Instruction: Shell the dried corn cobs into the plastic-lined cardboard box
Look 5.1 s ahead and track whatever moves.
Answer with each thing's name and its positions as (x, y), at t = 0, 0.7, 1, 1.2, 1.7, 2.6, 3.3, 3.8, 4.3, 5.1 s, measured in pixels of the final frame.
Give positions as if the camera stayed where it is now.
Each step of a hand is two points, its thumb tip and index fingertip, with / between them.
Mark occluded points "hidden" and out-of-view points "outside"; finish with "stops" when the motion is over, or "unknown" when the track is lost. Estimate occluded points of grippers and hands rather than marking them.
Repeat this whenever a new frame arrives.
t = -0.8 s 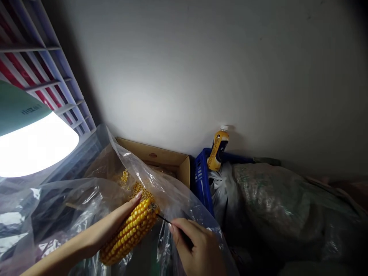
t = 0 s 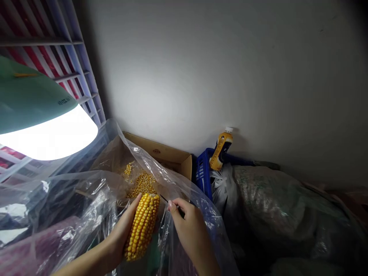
dried yellow corn cob: (142, 227) (144, 226) (145, 227) (143, 225) (143, 229) (144, 236) (141, 215) (140, 213) (138, 217) (135, 218)
small dark-handled screwdriver: (174, 205) (174, 213) (170, 212) (164, 210) (169, 204) (169, 200) (168, 202) (168, 206) (169, 212) hidden
left hand: (149, 196)/(157, 209) (150, 194)/(160, 205) (148, 195)/(155, 201) (147, 194)/(155, 200) (148, 195)/(158, 204) (151, 199)/(162, 212) (144, 187)/(156, 195) (142, 183)/(154, 199) (148, 186)/(150, 201) (145, 191)/(146, 199)
right hand: (172, 201)/(167, 212) (171, 208)/(165, 220) (168, 209)/(161, 220) (164, 206)/(156, 214) (164, 202)/(159, 205) (164, 197)/(162, 201) (167, 198)/(160, 204) (166, 203)/(161, 209) (164, 208)/(165, 220) unknown

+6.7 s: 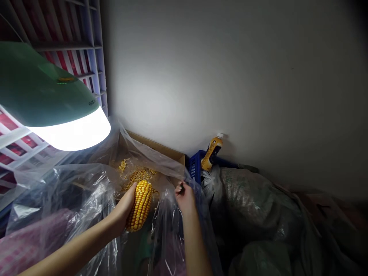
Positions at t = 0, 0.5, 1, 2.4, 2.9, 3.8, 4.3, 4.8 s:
dried yellow corn cob: (140, 206) (142, 206) hidden (136, 201) (136, 197) (136, 191) (138, 195) (137, 200)
small dark-handled screwdriver: (182, 188) (193, 172) (166, 175) (166, 197) (163, 194) (158, 189) (159, 195) (162, 188)
right hand: (178, 181)/(177, 184) (196, 164)/(193, 166) (166, 167)/(162, 166) (164, 194)/(161, 204) unknown

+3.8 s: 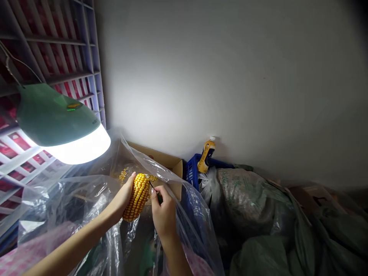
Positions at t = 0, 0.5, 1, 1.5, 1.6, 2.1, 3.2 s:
dried yellow corn cob: (137, 197) (139, 200) (139, 205) (140, 210) stops
small dark-handled screwdriver: (157, 193) (158, 198) (161, 191) (163, 187) (162, 186) (159, 192) (163, 195)
left hand: (139, 173)/(147, 185) (143, 176)/(150, 188) (146, 178)/(153, 189) (150, 184)/(154, 194) (150, 184)/(154, 195) (147, 181)/(155, 193) (147, 182)/(154, 193)
right hand: (155, 191)/(150, 195) (155, 193)/(152, 203) (153, 189)/(156, 200) (162, 185)/(158, 195) (161, 186)/(157, 196) (156, 194)/(154, 191) (157, 194)/(157, 194)

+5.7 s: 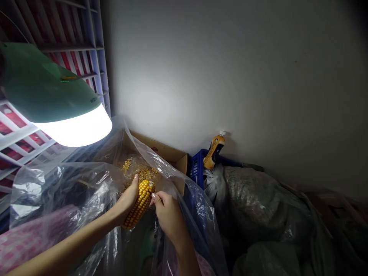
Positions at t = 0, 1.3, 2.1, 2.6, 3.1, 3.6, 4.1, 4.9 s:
dried yellow corn cob: hidden hidden (138, 207) (135, 206) (139, 198) (139, 197) stops
small dark-handled screwdriver: (158, 198) (157, 194) (160, 201) (158, 202) (155, 195) (152, 193) (154, 191) (156, 188)
right hand: (154, 194)/(150, 206) (155, 190)/(154, 203) (157, 198)/(155, 212) (154, 199)/(152, 213) (154, 191)/(152, 202) (151, 189)/(147, 198) (153, 186)/(148, 195) (154, 183)/(151, 195)

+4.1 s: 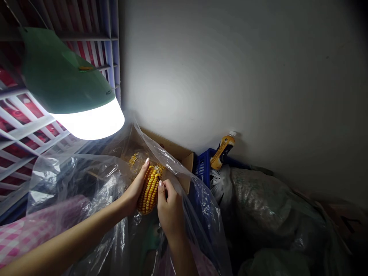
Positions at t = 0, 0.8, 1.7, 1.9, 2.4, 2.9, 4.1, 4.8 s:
left hand: (151, 163)/(163, 177) (160, 171)/(159, 175) (160, 170)/(162, 181) (160, 170)/(163, 182) (160, 171)/(164, 185) (160, 171)/(162, 187) (162, 174)/(162, 184) (155, 164)/(162, 182)

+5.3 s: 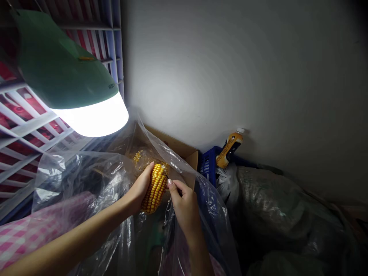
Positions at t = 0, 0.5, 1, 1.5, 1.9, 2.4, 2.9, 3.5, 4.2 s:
dried yellow corn cob: (155, 189) (154, 188) (156, 184) (153, 192) (155, 190) (156, 200) (153, 182) stops
small dark-handled screwdriver: (174, 186) (175, 190) (170, 193) (165, 188) (172, 189) (171, 183) (173, 184) (176, 184) (187, 178)
left hand: (158, 162)/(164, 178) (162, 162)/(161, 175) (158, 164)/(157, 178) (156, 165)/(158, 180) (158, 163)/(161, 178) (160, 170)/(164, 182) (159, 157)/(166, 170) (163, 162)/(165, 172) (166, 164)/(163, 172)
right hand: (171, 181)/(165, 191) (171, 184)/(167, 197) (167, 187)/(162, 199) (165, 187)/(159, 193) (170, 184)/(169, 199) (171, 181)/(164, 189) (174, 181)/(165, 183) (174, 181)/(168, 188) (186, 176)/(182, 188)

